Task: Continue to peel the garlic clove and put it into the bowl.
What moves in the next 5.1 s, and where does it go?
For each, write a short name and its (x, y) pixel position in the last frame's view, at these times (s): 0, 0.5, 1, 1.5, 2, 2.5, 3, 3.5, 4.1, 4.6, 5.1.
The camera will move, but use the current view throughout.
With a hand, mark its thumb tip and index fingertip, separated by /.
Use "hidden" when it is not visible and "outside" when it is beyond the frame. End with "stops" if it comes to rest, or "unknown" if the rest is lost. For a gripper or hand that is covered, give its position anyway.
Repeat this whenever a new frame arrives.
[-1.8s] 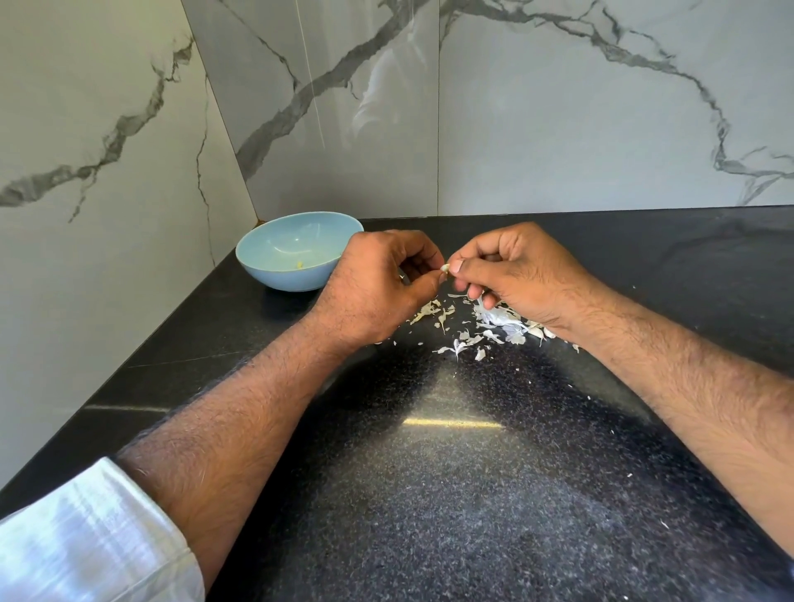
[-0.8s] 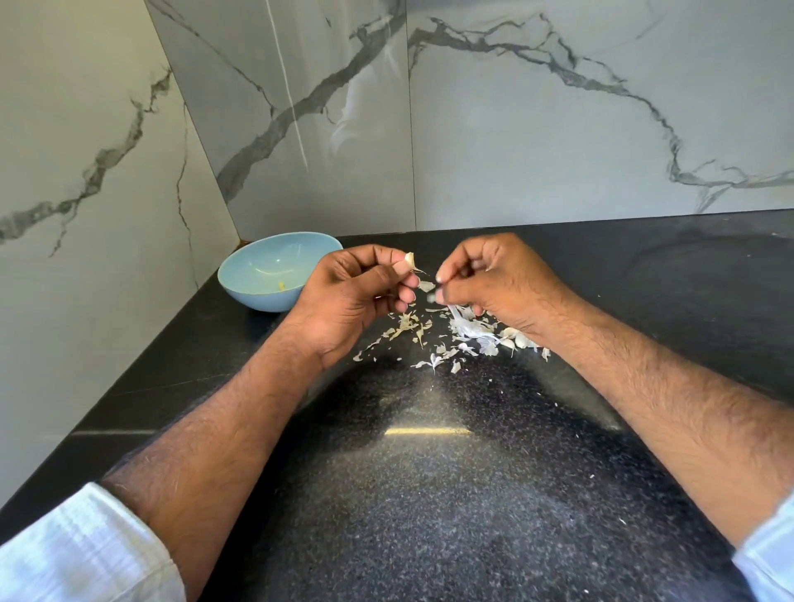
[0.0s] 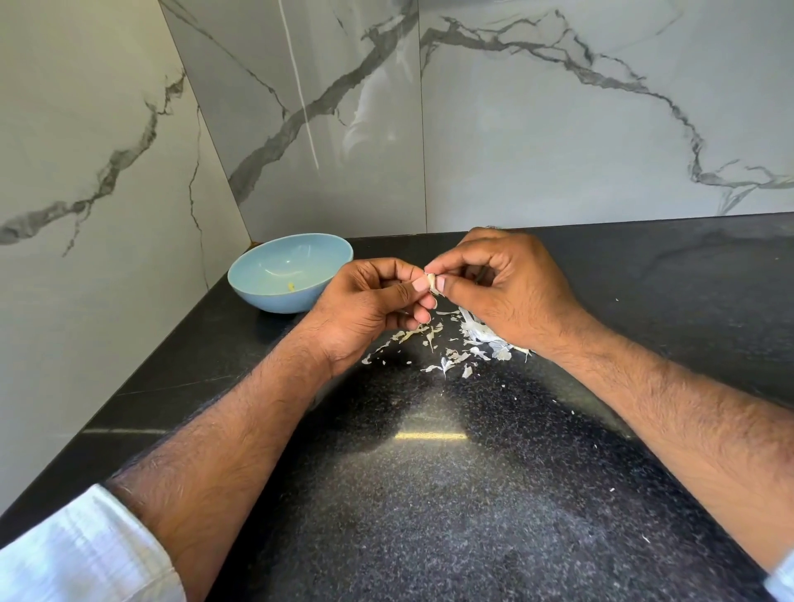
small garlic clove: (432, 282) (433, 290) (430, 298) (433, 296) (431, 295) (432, 291) (437, 301) (436, 289) (442, 282) (429, 275) (435, 273)
left hand: (424, 288)/(429, 290) (428, 294)/(424, 283) (432, 304)/(412, 279) (435, 310)/(425, 295) (430, 307)/(425, 294) (427, 301)/(424, 294) (431, 307)/(430, 302) (427, 296)/(427, 297) (434, 289)/(433, 298) (418, 282)/(420, 296) (426, 280)/(424, 294)
right hand: (439, 279)/(430, 270) (438, 287)/(435, 284) (437, 300)/(431, 291) (442, 297)/(443, 298) (440, 297)/(438, 299) (439, 289)/(437, 294) (446, 300)/(446, 306) (447, 285)/(442, 294) (449, 282)/(446, 289) (441, 273)/(446, 276) (442, 279)/(442, 282)

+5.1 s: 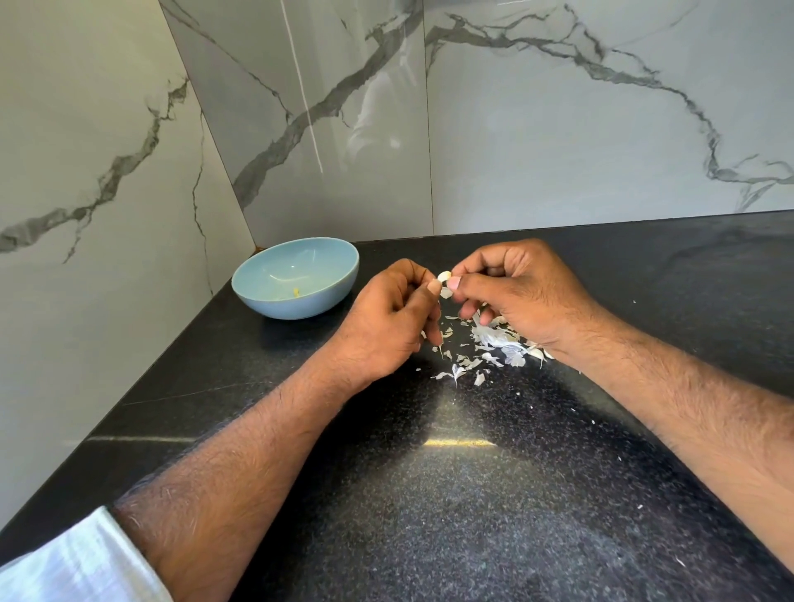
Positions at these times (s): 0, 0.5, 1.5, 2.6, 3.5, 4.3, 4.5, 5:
right hand: (451, 283)/(452, 285) (465, 290)/(477, 291) (459, 268)/(463, 283) (454, 283)/(450, 294) (457, 279)/(445, 286) (462, 285)/(455, 264) (447, 283)/(444, 276) (456, 271)/(448, 275)

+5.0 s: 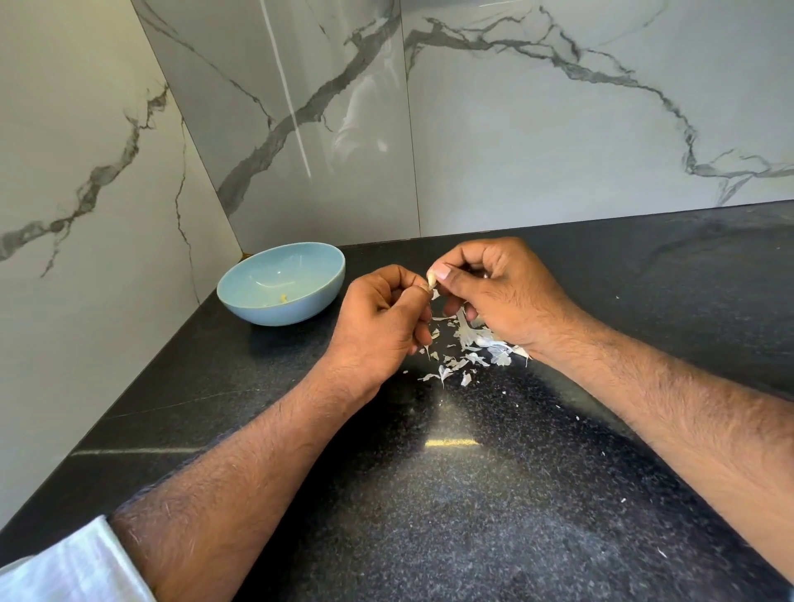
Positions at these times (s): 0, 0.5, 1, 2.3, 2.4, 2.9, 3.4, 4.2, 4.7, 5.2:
left hand: (419, 291)/(428, 302) (420, 299)/(418, 308) (425, 285)/(423, 284) (427, 284)/(421, 287) (427, 286)/(423, 286) (427, 291)/(413, 282) (427, 292)/(421, 289) (421, 287)/(422, 284) (415, 289)/(413, 282) (403, 278)/(391, 303)
right hand: (440, 272)/(432, 277) (438, 275)/(429, 279) (441, 282)/(436, 283) (439, 274)/(431, 283) (439, 278)/(432, 283) (438, 284)/(428, 282) (439, 281)/(435, 293) (452, 287)/(440, 276) (434, 275)/(429, 272) (443, 284)/(439, 275)

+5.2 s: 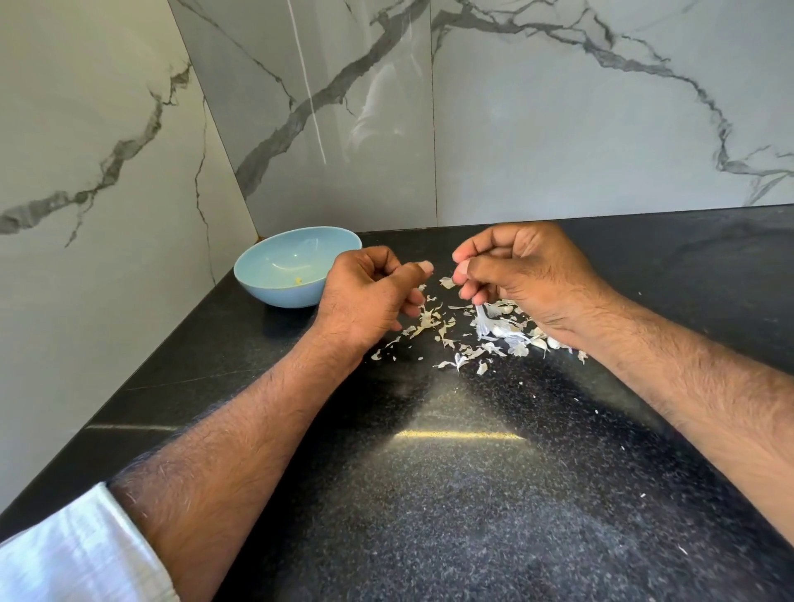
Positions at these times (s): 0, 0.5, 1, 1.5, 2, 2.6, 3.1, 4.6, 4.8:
small garlic clove: (448, 268) (452, 270) (456, 273) (457, 267) (447, 279) (448, 287) (428, 257) (443, 258) (448, 253)
left hand: (422, 264)/(408, 289) (441, 285)/(433, 294) (438, 279)/(431, 272) (446, 281)/(440, 274) (443, 288)/(442, 283) (452, 293)/(449, 281) (420, 266)/(423, 255) (435, 265)/(438, 267) (434, 268)/(425, 275)
right hand: (462, 271)/(459, 262) (464, 278)/(458, 276) (464, 278)/(450, 261) (468, 274)/(465, 253) (457, 279)/(476, 241) (461, 287)/(475, 241) (469, 260)/(459, 296) (442, 269)/(450, 266) (446, 267)/(461, 257)

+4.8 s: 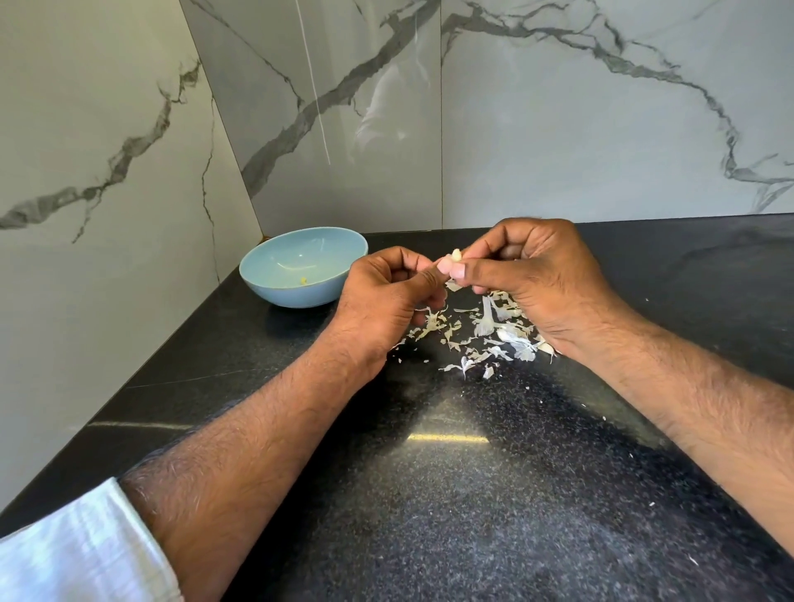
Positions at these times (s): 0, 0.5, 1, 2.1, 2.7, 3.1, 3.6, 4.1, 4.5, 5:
small garlic clove: (457, 256) (460, 274) (353, 237) (322, 270) stops
small garlic clove: hidden hidden hidden hidden hidden hidden (560, 322) (512, 279) (500, 277) (502, 291)
left hand: (441, 271)/(432, 278) (416, 252)/(394, 271) (262, 205)/(256, 229) (460, 260)/(459, 257) (462, 284)/(453, 262) (463, 272)/(452, 252) (466, 279)/(458, 267) (500, 291)/(487, 284) (494, 285)/(492, 286) (445, 311)/(446, 291)
right hand: (454, 270)/(469, 260) (462, 274)/(463, 277) (350, 238)/(352, 228) (525, 298)/(525, 296) (534, 279)/(526, 270) (563, 271)/(553, 267) (567, 327)/(552, 318) (523, 287)/(522, 267) (505, 288)/(507, 275) (509, 305)/(507, 288)

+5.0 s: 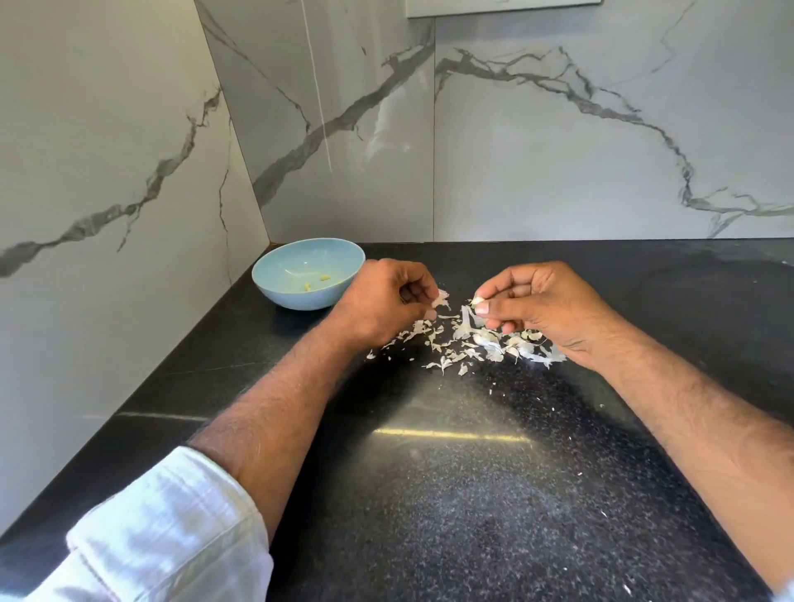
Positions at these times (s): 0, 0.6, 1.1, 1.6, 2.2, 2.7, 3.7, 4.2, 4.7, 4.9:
small garlic clove: (478, 302) (438, 315) (407, 325) (438, 285) (441, 285) (439, 290) (433, 312) (440, 285) (438, 291) (438, 293)
left hand: (430, 316)/(432, 300) (386, 289)/(372, 293) (390, 287)/(377, 292) (437, 298)/(429, 292) (432, 285)/(428, 292) (413, 275)/(408, 284) (404, 283)/(396, 289) (428, 293)/(425, 296) stops
right hand: (482, 314)/(482, 300) (415, 345)/(416, 355) (414, 324)/(412, 328) (449, 297)/(445, 292) (450, 296)/(446, 285) (443, 303)/(443, 288) (440, 319)/(436, 307) (449, 299)/(449, 284) stops

